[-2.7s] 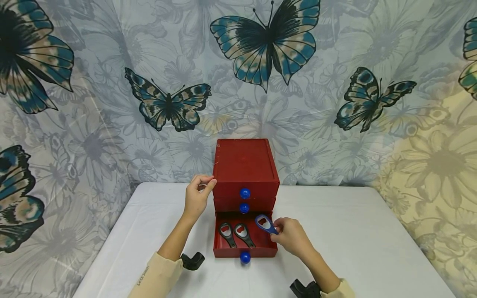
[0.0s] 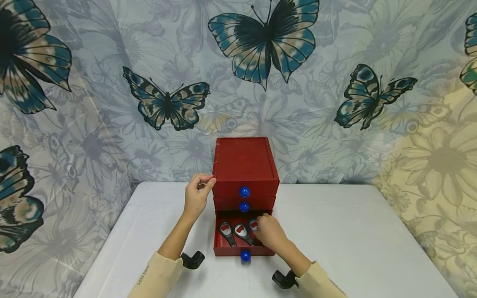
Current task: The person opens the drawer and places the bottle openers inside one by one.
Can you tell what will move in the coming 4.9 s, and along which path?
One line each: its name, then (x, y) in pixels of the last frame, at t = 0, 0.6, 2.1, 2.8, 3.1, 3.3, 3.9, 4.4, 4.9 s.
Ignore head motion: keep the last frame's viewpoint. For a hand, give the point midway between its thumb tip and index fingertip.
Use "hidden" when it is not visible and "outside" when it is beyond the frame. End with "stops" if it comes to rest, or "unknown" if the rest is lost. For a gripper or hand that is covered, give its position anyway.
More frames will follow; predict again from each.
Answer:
red drawer with blue knob: (245, 241) (245, 241) (246, 241) (245, 239) (244, 232) (244, 227) (243, 217) stops
right hand: (262, 232) (253, 231) (249, 265) (247, 257) (247, 247) (248, 238) (248, 223) stops

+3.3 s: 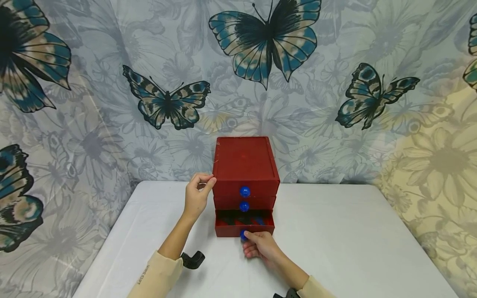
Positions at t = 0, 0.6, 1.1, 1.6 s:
red drawer with blue knob: (244, 227) (244, 216) stops
right hand: (248, 238) (248, 223) stops

